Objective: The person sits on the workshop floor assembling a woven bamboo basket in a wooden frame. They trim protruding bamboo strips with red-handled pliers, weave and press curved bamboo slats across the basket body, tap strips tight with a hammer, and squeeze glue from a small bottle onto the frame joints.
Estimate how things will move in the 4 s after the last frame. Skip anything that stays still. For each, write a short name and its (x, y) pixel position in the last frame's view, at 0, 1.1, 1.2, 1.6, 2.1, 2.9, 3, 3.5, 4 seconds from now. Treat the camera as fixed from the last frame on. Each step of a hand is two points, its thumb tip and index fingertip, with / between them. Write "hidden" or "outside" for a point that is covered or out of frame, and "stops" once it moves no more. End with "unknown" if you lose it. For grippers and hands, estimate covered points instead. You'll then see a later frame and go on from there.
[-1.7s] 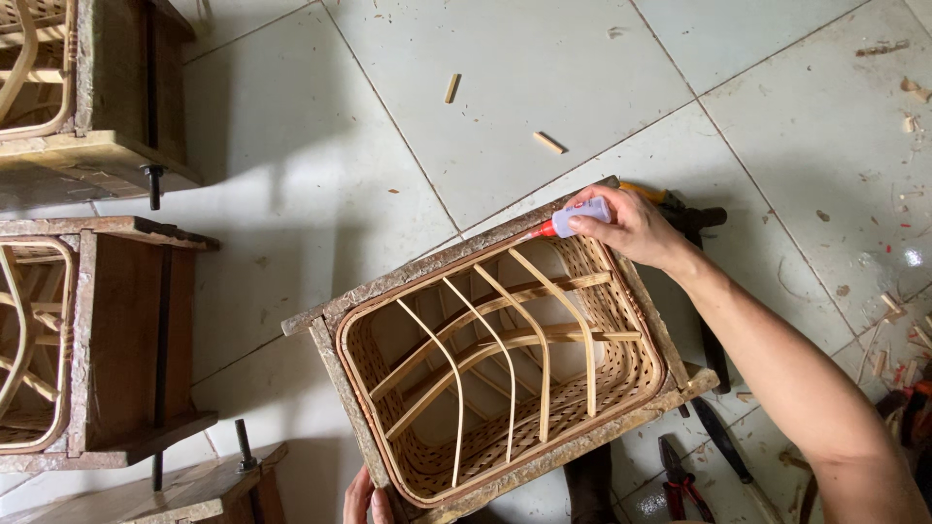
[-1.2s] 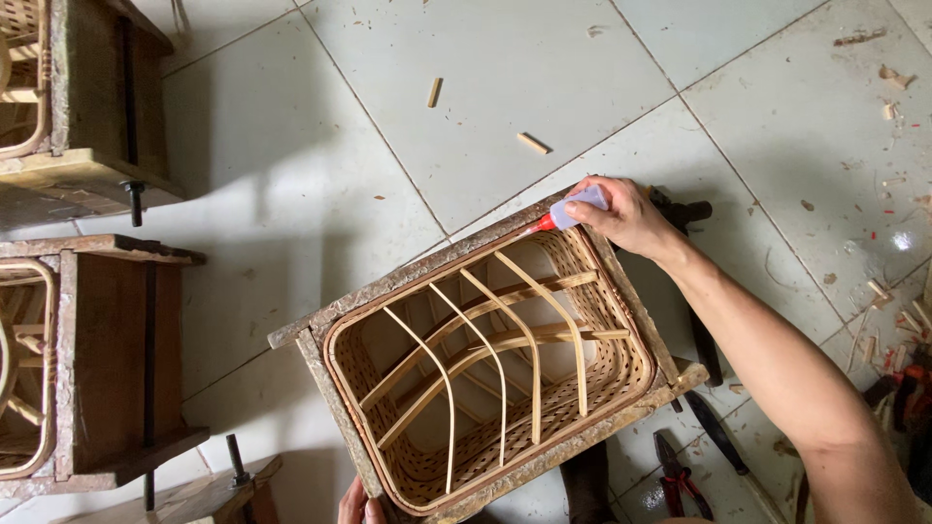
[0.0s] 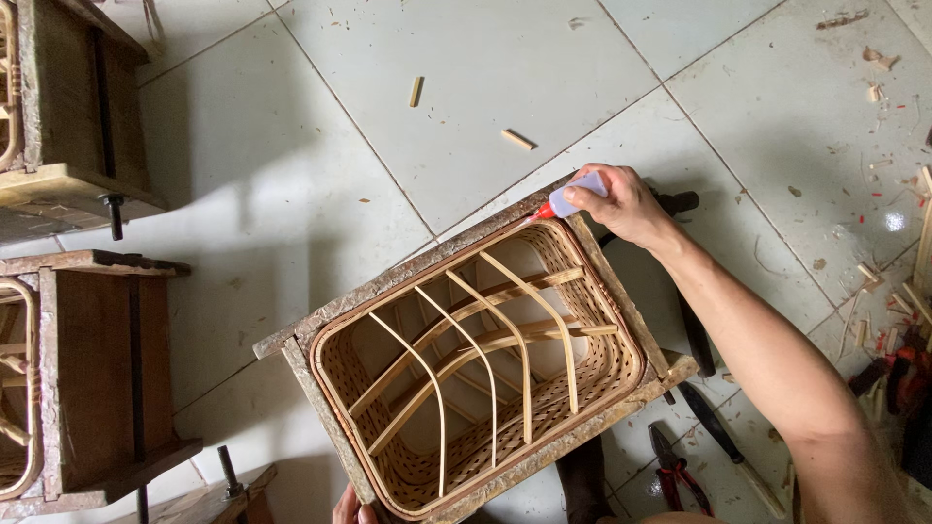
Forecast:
small glue bottle with red nozzle: (575, 195) (587, 187) (590, 187) (571, 200) (560, 202) (621, 277) (615, 279) (611, 283) (630, 315)
right hand: (567, 193)/(573, 200) (578, 185)/(585, 188) (582, 184)/(589, 187) (567, 199)/(570, 205) (553, 201)/(558, 203) (615, 284)/(627, 262) (607, 285)/(620, 262) (599, 289)/(619, 266) (619, 322)/(637, 300)

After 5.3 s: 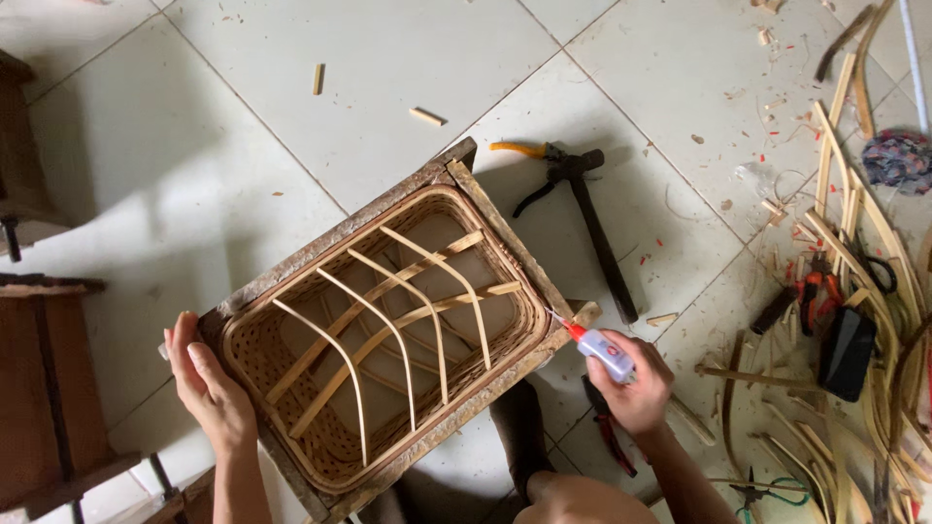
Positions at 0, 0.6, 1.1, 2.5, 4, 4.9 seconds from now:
small glue bottle with red nozzle: (603, 352) (557, 358) (579, 336) (507, 385) (447, 426) (369, 463)
left hand: (192, 349)/(184, 318) (262, 469)/(236, 442) (264, 467)/(240, 440) (274, 455)/(249, 429) (270, 452)/(250, 424) (298, 442)/(289, 416)
right hand: (597, 359)/(611, 333) (557, 373)/(547, 345) (576, 351)/(567, 327) (504, 403)/(495, 372) (447, 442)/(433, 407) (372, 466)/(360, 480)

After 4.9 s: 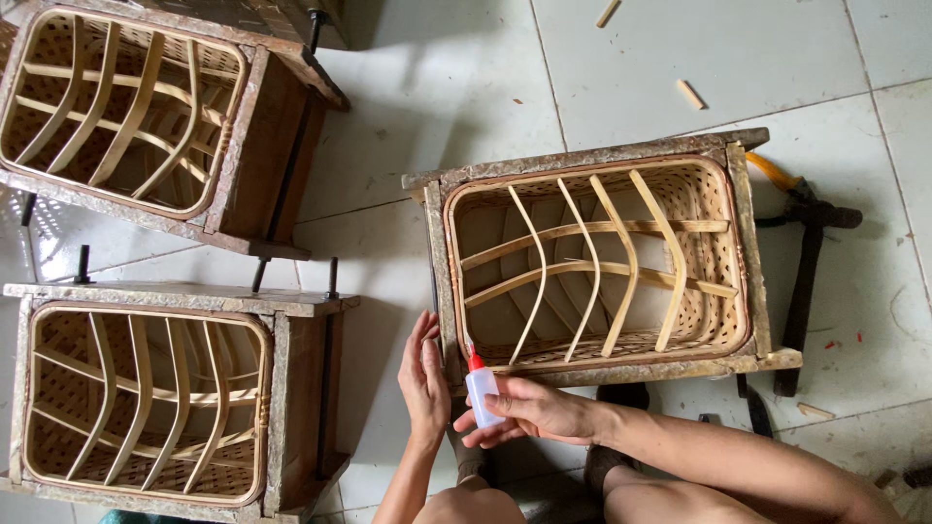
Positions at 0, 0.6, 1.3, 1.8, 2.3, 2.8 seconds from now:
small glue bottle with red nozzle: (484, 393) (483, 400) (468, 327) (471, 328) (460, 276) (472, 311)
right hand: (490, 397)/(466, 402) (489, 397)/(463, 409) (476, 327)/(449, 334) (479, 326)/(453, 334) (469, 270)/(448, 287) (480, 320)/(451, 316)

